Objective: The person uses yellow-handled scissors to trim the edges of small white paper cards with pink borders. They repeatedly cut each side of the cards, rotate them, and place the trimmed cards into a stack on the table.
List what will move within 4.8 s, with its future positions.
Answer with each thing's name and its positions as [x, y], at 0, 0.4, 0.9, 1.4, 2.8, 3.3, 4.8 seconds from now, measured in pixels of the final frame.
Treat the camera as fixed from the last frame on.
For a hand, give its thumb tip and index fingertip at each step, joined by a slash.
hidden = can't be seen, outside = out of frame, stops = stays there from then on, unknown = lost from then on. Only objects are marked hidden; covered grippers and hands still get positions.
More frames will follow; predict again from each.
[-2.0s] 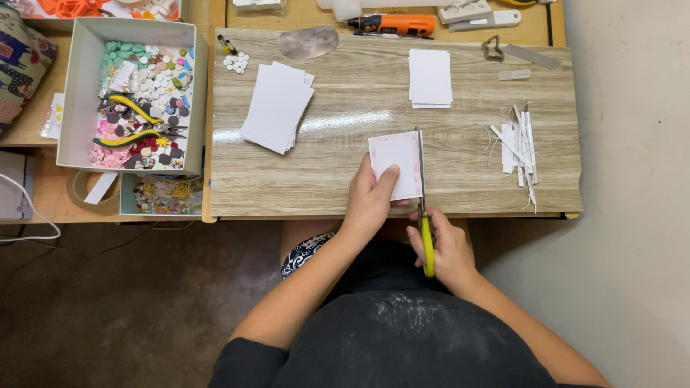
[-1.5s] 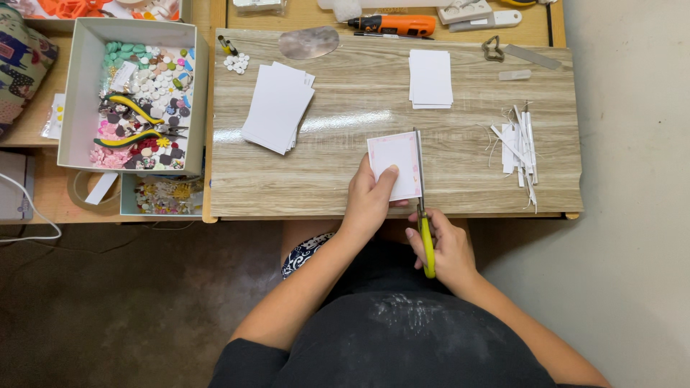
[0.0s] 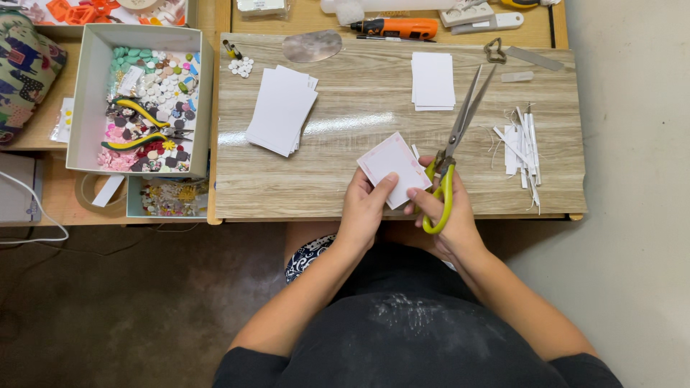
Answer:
yellow-handled scissors: [448, 157] [445, 157] [445, 157] [458, 172] [425, 208] stops
white card with pink border: [394, 170] [394, 187] [397, 191] [394, 164] [382, 146] [387, 146] [388, 151]
left hand: [394, 173]/[386, 165] [384, 179]/[373, 166] [402, 197]/[392, 189] [405, 162]/[391, 162] [387, 151]/[383, 154] [392, 151]/[387, 156] [391, 156]/[388, 161]
right hand: [409, 189]/[422, 160] [413, 200]/[420, 165] [417, 199]/[422, 165] [423, 204]/[441, 168] [413, 244]/[408, 204] stops

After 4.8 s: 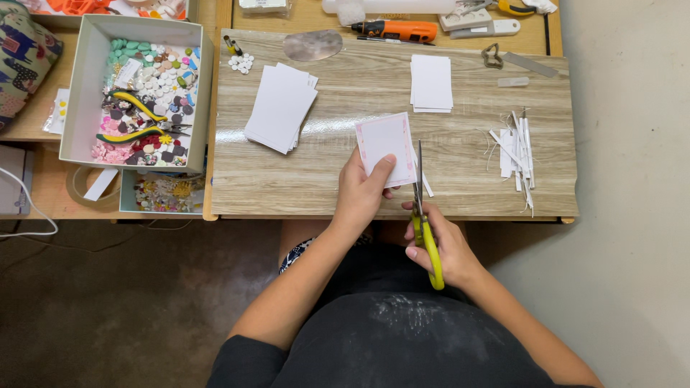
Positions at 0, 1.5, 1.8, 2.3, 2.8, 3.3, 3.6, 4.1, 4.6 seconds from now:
right hand: [409, 249]/[409, 208] [408, 251]/[408, 207] [407, 251]/[408, 208] [408, 250]/[409, 212] [409, 243]/[409, 215] [411, 242]/[409, 219] stops

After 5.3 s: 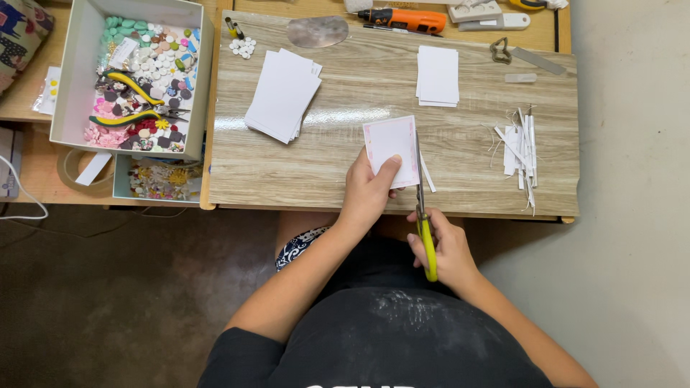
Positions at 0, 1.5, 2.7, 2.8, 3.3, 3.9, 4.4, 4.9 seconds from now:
yellow-handled scissors: [422, 209] [428, 203] [441, 157] [441, 155] [448, 149] [448, 161] [455, 173] [448, 163]
white card with pink border: [391, 153] [404, 174] [394, 167] [393, 168] [398, 178] [381, 162] [397, 187] [410, 213]
left hand: [395, 157]/[392, 162] [409, 178]/[404, 185] [405, 170]/[402, 173] [407, 169]/[404, 173] [396, 169]/[386, 157] [390, 163]/[378, 156] [398, 193]/[391, 181] [404, 216]/[397, 206]
right hand: [411, 237]/[410, 220] [415, 229]/[416, 214] [405, 188]/[417, 165] [406, 186]/[418, 161] [415, 186]/[425, 153] [420, 194]/[427, 161] [430, 202]/[437, 169] [418, 199]/[428, 165]

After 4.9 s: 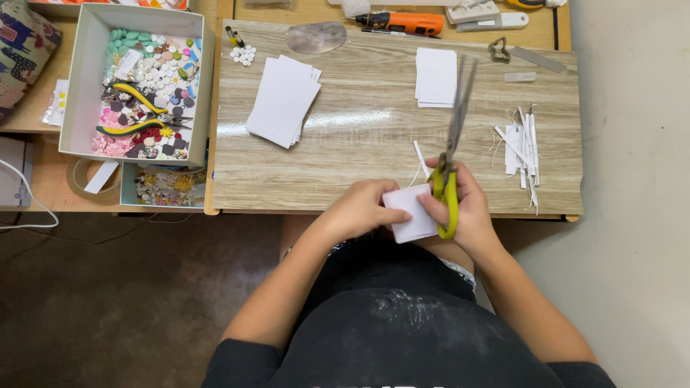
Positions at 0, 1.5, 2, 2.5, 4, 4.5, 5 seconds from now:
yellow-handled scissors: [448, 163] [426, 201] [422, 204] stops
white card with pink border: [412, 213] [379, 138] [386, 148] [385, 150] stops
left hand: [405, 217]/[399, 207] [389, 142]/[382, 134] [396, 151]/[386, 145] stops
right hand: [420, 200]/[429, 165] [408, 242]/[409, 193] [403, 240]/[408, 203] [404, 240]/[408, 204] [403, 235]/[404, 212] [404, 231]/[405, 213] [403, 228]/[405, 212]

